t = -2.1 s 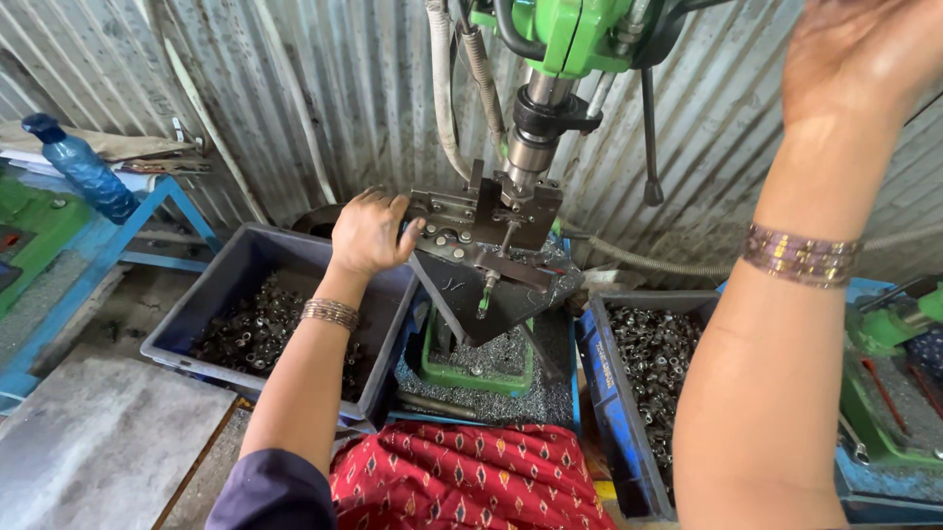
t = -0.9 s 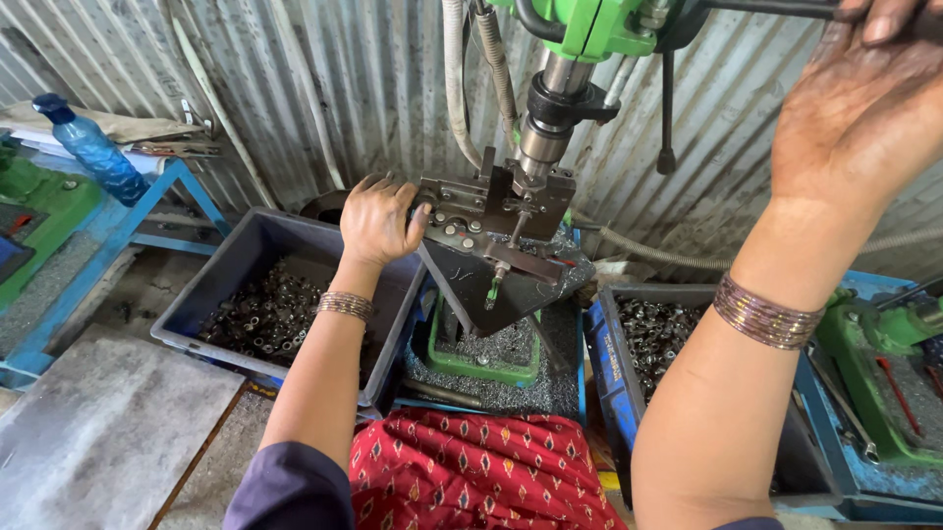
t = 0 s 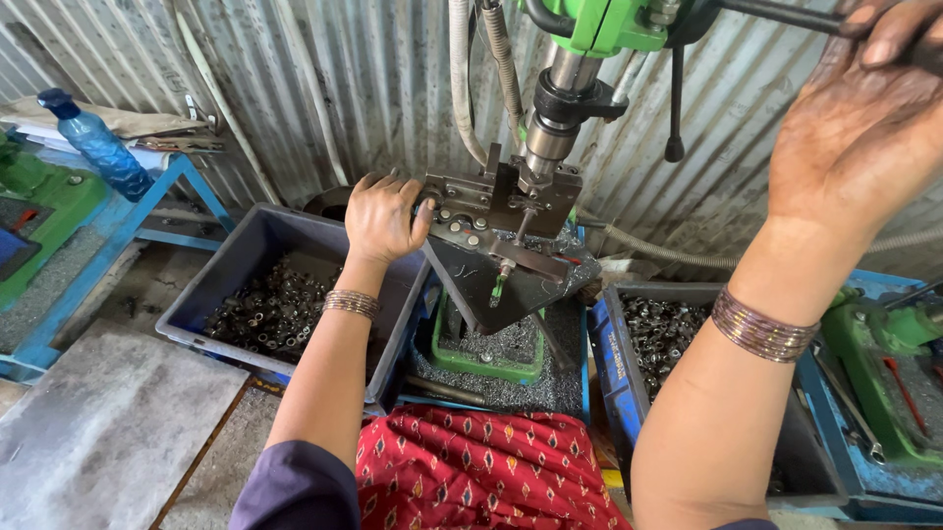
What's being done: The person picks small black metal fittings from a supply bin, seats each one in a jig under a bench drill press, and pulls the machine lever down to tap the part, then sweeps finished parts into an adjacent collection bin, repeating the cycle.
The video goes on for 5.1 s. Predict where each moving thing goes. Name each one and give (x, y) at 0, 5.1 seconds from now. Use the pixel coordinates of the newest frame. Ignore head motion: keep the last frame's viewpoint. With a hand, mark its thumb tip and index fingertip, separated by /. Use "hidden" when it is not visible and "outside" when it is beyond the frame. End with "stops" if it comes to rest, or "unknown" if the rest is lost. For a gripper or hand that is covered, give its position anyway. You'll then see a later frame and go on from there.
drill press feed lever with black spokes: (759, 10) (692, 15)
right hand: outside/(888, 78) outside

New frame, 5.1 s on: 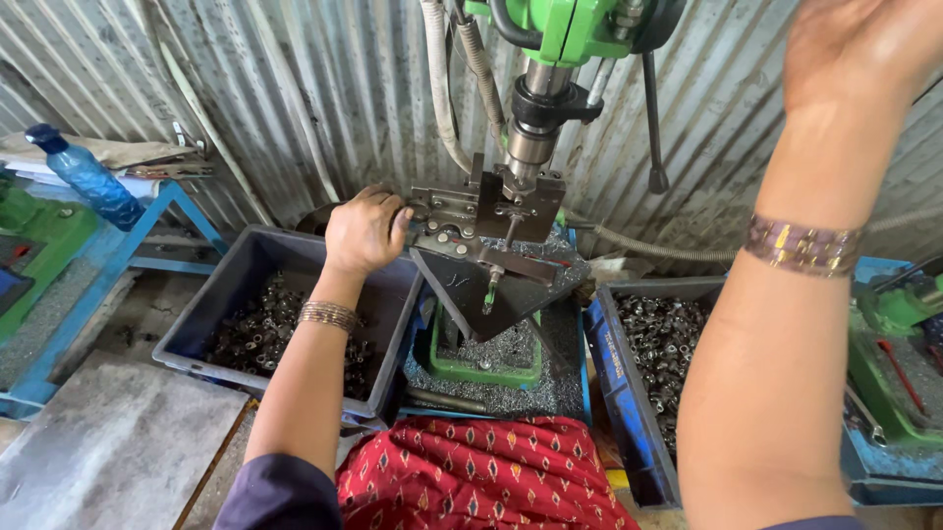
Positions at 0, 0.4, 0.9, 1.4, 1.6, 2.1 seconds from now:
drill press feed lever with black spokes: (663, 18) outside (729, 4) (724, 12) (728, 13) (728, 20)
right hand: outside outside/(874, 39) (911, 12)/(857, 57) (893, 31)/(845, 72) (889, 36)/(842, 77) (883, 48)/(836, 88)

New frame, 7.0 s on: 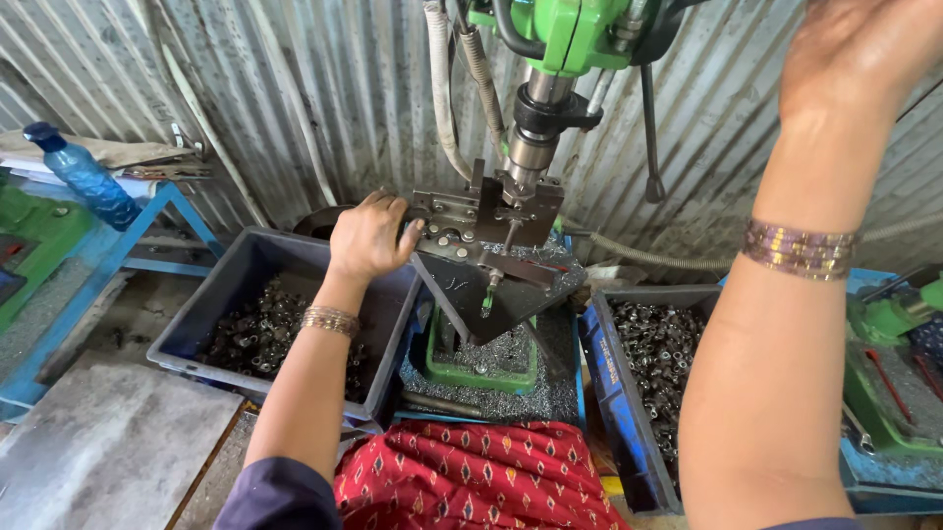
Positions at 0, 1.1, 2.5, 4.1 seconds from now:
drill press feed lever with black spokes: hidden (726, 12) (730, 32) (684, 5)
steel toggle clamp handle: (392, 236) (394, 237) (392, 237) (377, 294)
left hand: (420, 223)/(400, 211) (422, 218)/(403, 211) (418, 219)/(400, 215) (451, 253)/(455, 225)

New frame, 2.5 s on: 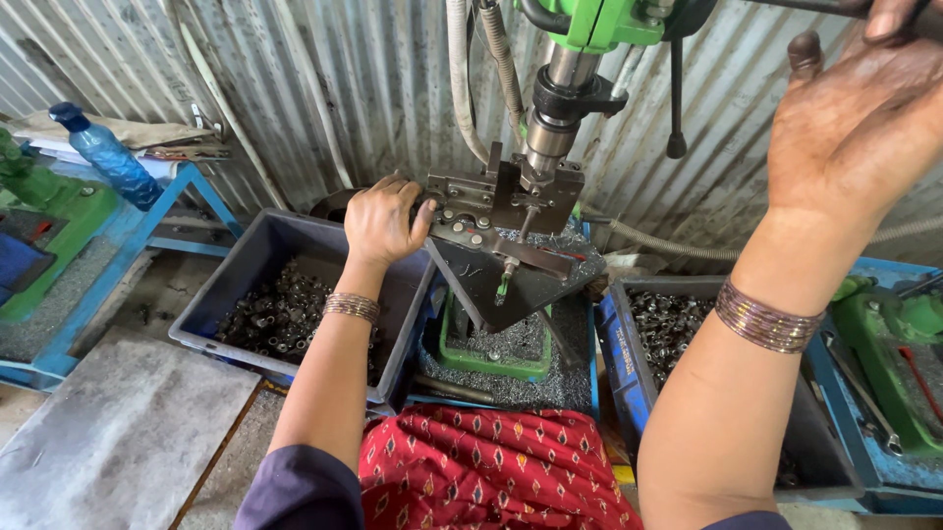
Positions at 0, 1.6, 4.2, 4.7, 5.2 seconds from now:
drill press feed lever with black spokes: (774, 3) outside hidden hidden hidden
steel toggle clamp handle: (407, 221) (386, 274) stops
left hand: (433, 203)/(416, 199) (467, 239)/(472, 210) (631, 344)/(635, 309) (425, 198)/(382, 179) (435, 202)/(402, 179)
right hand: outside/(905, 56) outside unknown

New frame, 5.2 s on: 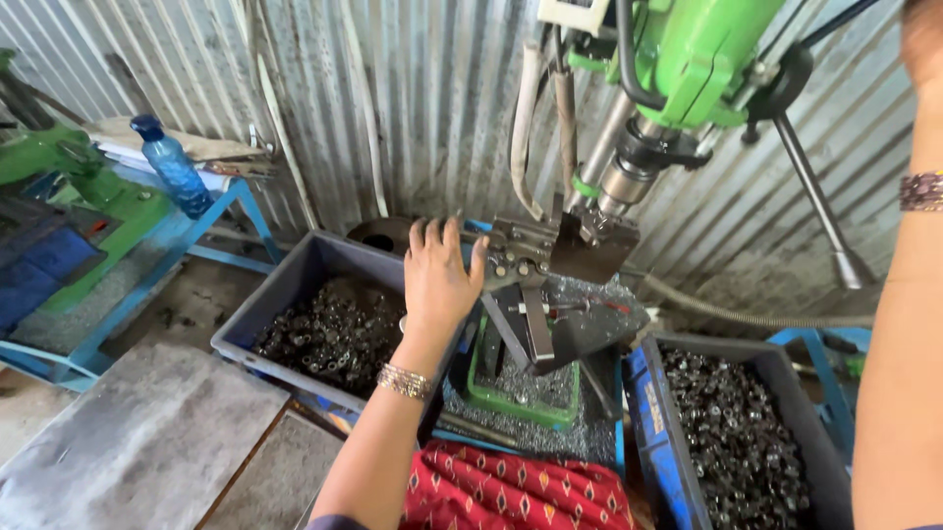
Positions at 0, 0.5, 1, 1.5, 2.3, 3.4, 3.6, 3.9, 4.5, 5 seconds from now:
left hand: (483, 242)/(454, 217) (491, 244)/(459, 215) (494, 243)/(462, 219) (484, 237)/(459, 214) (338, 349)/(296, 307) (363, 339)/(332, 325) (363, 358)/(322, 326) (371, 383)/(333, 336) (386, 368)/(364, 349) (353, 324)/(349, 324)

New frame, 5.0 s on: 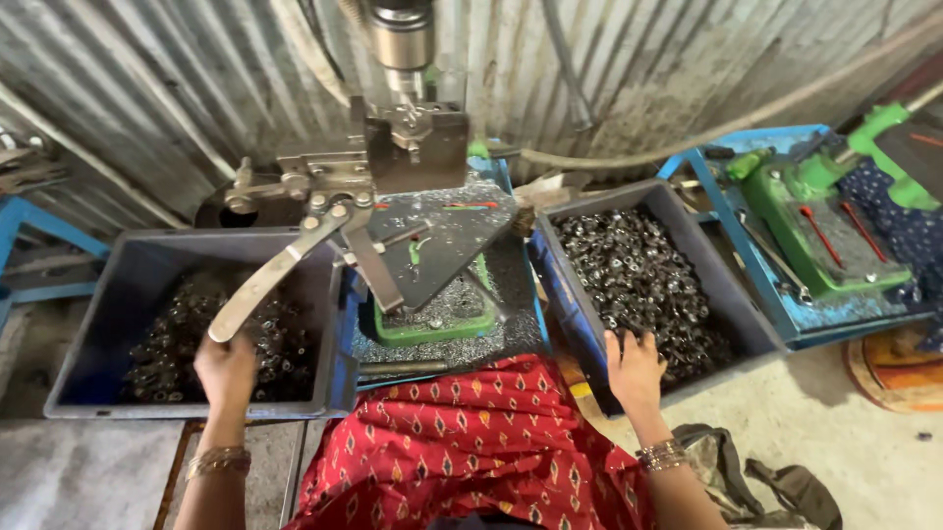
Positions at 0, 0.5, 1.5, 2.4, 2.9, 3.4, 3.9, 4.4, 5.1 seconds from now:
left hand: (232, 313)/(233, 313) (235, 179)/(201, 161) (268, 191)/(236, 183) (267, 186)/(243, 183) (288, 176)/(251, 163) (294, 174)/(257, 168) (295, 173)/(257, 165) (292, 172)/(256, 166) (284, 174)/(254, 166)
right hand: (609, 337)/(624, 335) (608, 331)/(615, 327) (598, 241)/(610, 225) (578, 251)/(601, 224) (585, 273)/(599, 256) (586, 266)/(600, 242) (591, 271)/(610, 246) (593, 274)/(608, 252) (590, 277)/(607, 256)

